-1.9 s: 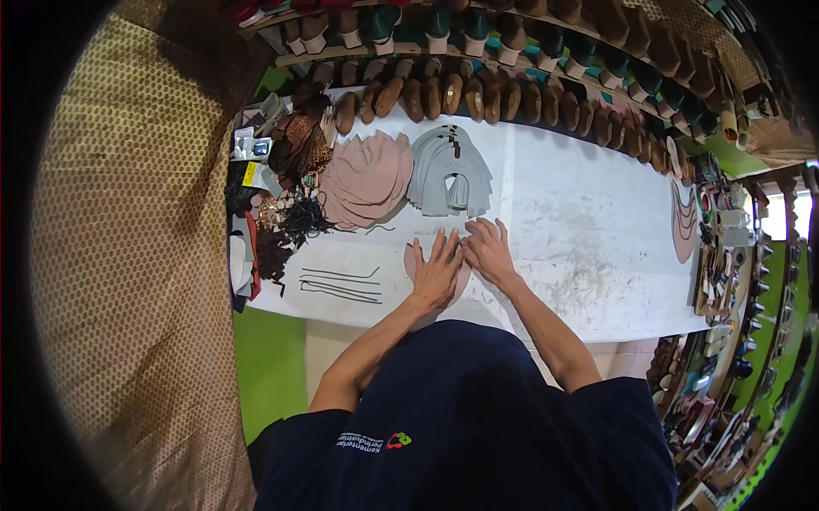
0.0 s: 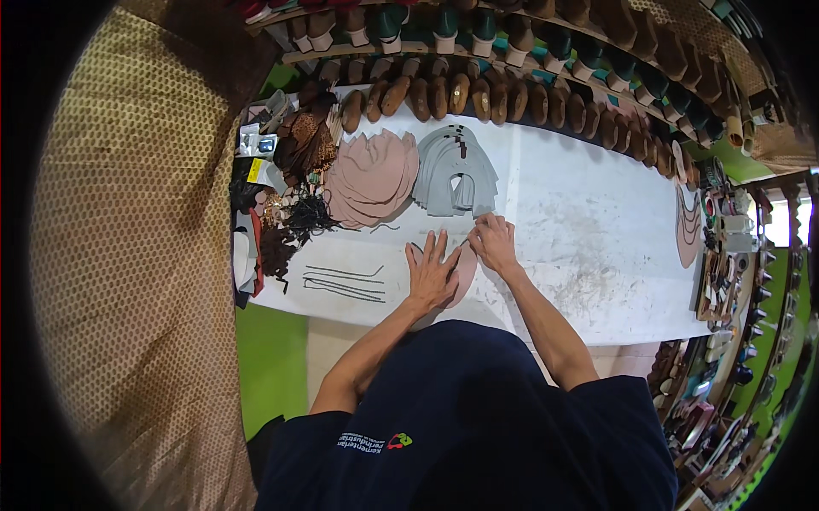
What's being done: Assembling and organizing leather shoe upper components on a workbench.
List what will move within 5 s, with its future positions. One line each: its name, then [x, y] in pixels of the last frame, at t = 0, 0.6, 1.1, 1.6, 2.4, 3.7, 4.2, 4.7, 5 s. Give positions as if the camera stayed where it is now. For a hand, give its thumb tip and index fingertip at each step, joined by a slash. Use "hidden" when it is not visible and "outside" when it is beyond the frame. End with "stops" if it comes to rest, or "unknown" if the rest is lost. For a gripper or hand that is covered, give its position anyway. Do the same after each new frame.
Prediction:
right hand: [471, 235]/[475, 232] [472, 255]/[475, 249] [472, 246]/[476, 244] [474, 238]/[477, 237] [469, 234]/[473, 233] [469, 235]/[475, 235] [474, 234]/[476, 233] [475, 258]/[466, 238] [472, 261]/[464, 243]

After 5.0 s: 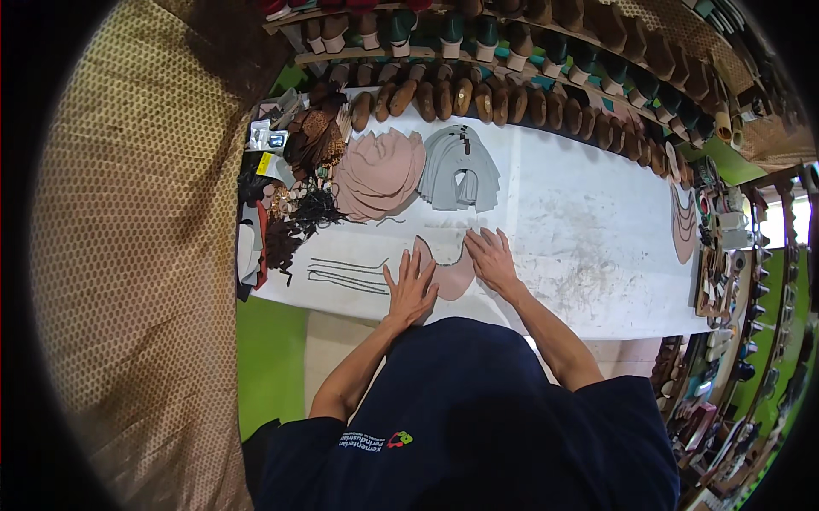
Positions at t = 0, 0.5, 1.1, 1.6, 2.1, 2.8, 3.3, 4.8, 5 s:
pink leather shoe upper with black trim: [450, 281] [450, 281] [450, 281] [445, 280] [476, 288] [613, 350] [660, 332] [685, 263] [684, 262]
left hand: [437, 286]/[433, 260] [435, 283]/[430, 254] [427, 269]/[424, 244] [426, 270]/[416, 254] [444, 259]/[438, 259] [587, 316]/[580, 310] [633, 303]/[628, 298] [654, 238]/[650, 238] [652, 238]/[647, 238]
right hand: [475, 256]/[467, 238] [463, 279]/[456, 261] [447, 282]/[443, 266] [472, 265]/[481, 261] [504, 273]/[509, 275] [620, 343]/[621, 342] [662, 327]/[664, 325] [686, 257]/[687, 257] [685, 257]/[686, 258]

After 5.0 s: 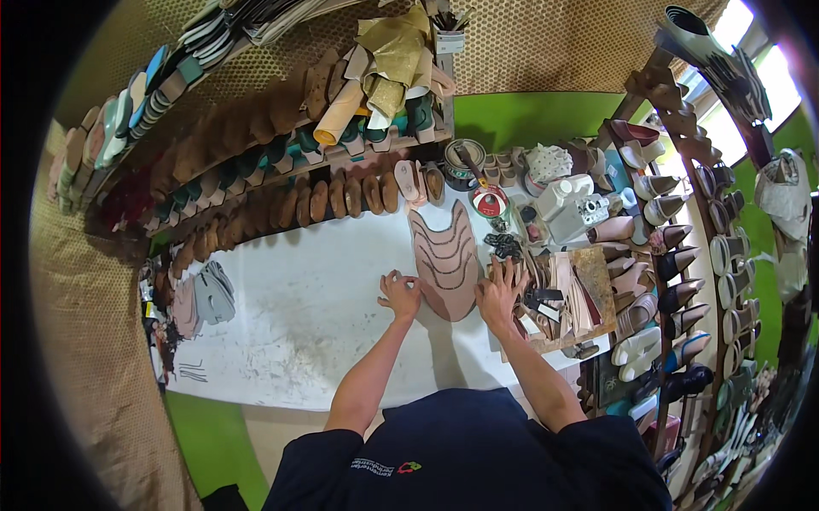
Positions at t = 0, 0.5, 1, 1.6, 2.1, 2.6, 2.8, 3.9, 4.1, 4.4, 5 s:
left hand: [419, 282]/[417, 283] [418, 281]/[415, 282] [423, 293]/[414, 283] [446, 324]/[441, 302] [456, 334]/[454, 308] unknown
right hand: [477, 287]/[482, 287] [479, 286]/[482, 284] [472, 289]/[478, 280] [462, 305]/[474, 281] [469, 285]/[475, 267] [454, 294]/[457, 275] [430, 322]/[430, 304] [268, 389]/[269, 385] [240, 369]/[240, 364] [206, 330]/[205, 326] [192, 303]/[193, 300]

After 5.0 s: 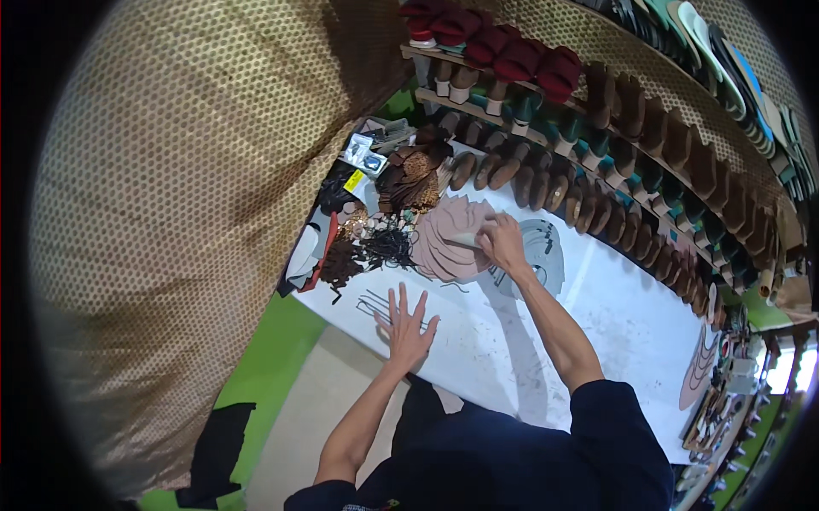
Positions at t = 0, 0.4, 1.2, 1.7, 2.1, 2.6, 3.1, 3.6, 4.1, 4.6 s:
plain pink leather shoe upper: [466, 240] [469, 216] [499, 326] [486, 359] stops
thin black trim strip: [381, 298] [381, 298] [381, 298] [381, 298] [402, 310] [407, 314] [471, 350] [491, 361] [501, 371] [505, 374]
left hand: [437, 321]/[424, 293] [468, 275]/[463, 253] [418, 295]/[420, 278] [426, 319]/[429, 309] [426, 323]/[427, 313] [429, 326]/[431, 314] [447, 343]/[445, 337] [459, 341]/[458, 334] [454, 322]/[460, 316] [454, 325]/[464, 318]
right hand: [480, 241]/[479, 237] [483, 211]/[485, 206] [510, 342]/[511, 335] [480, 376]/[484, 373] [454, 339]/[457, 335] [438, 321]/[441, 317] [491, 364]/[498, 362] [515, 389]/[518, 389] [522, 389]/[531, 387] [468, 355]/[474, 349]

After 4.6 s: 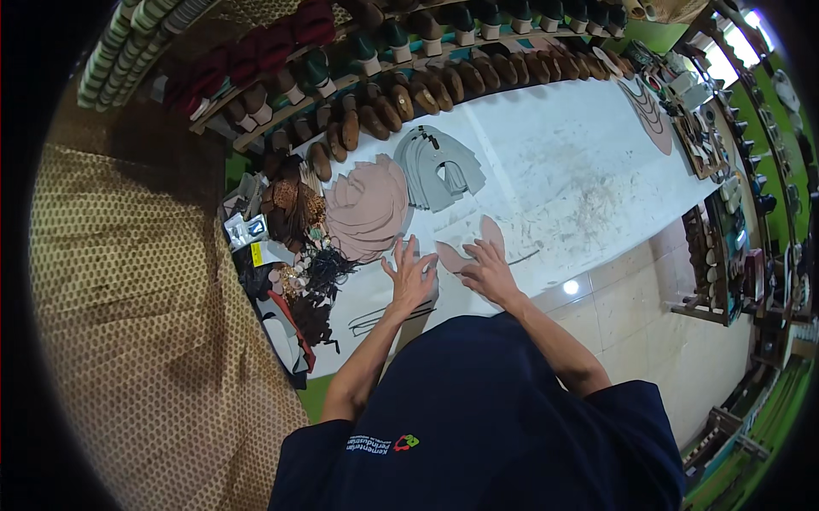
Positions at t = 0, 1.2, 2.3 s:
thin black trim strip: [505, 264] [472, 239] [474, 236]
left hand: [432, 272]/[434, 259] [439, 273]/[440, 252] [439, 272]/[438, 243]
right hand: [466, 281]/[465, 273] [450, 242]/[454, 241] [464, 248]/[467, 241]

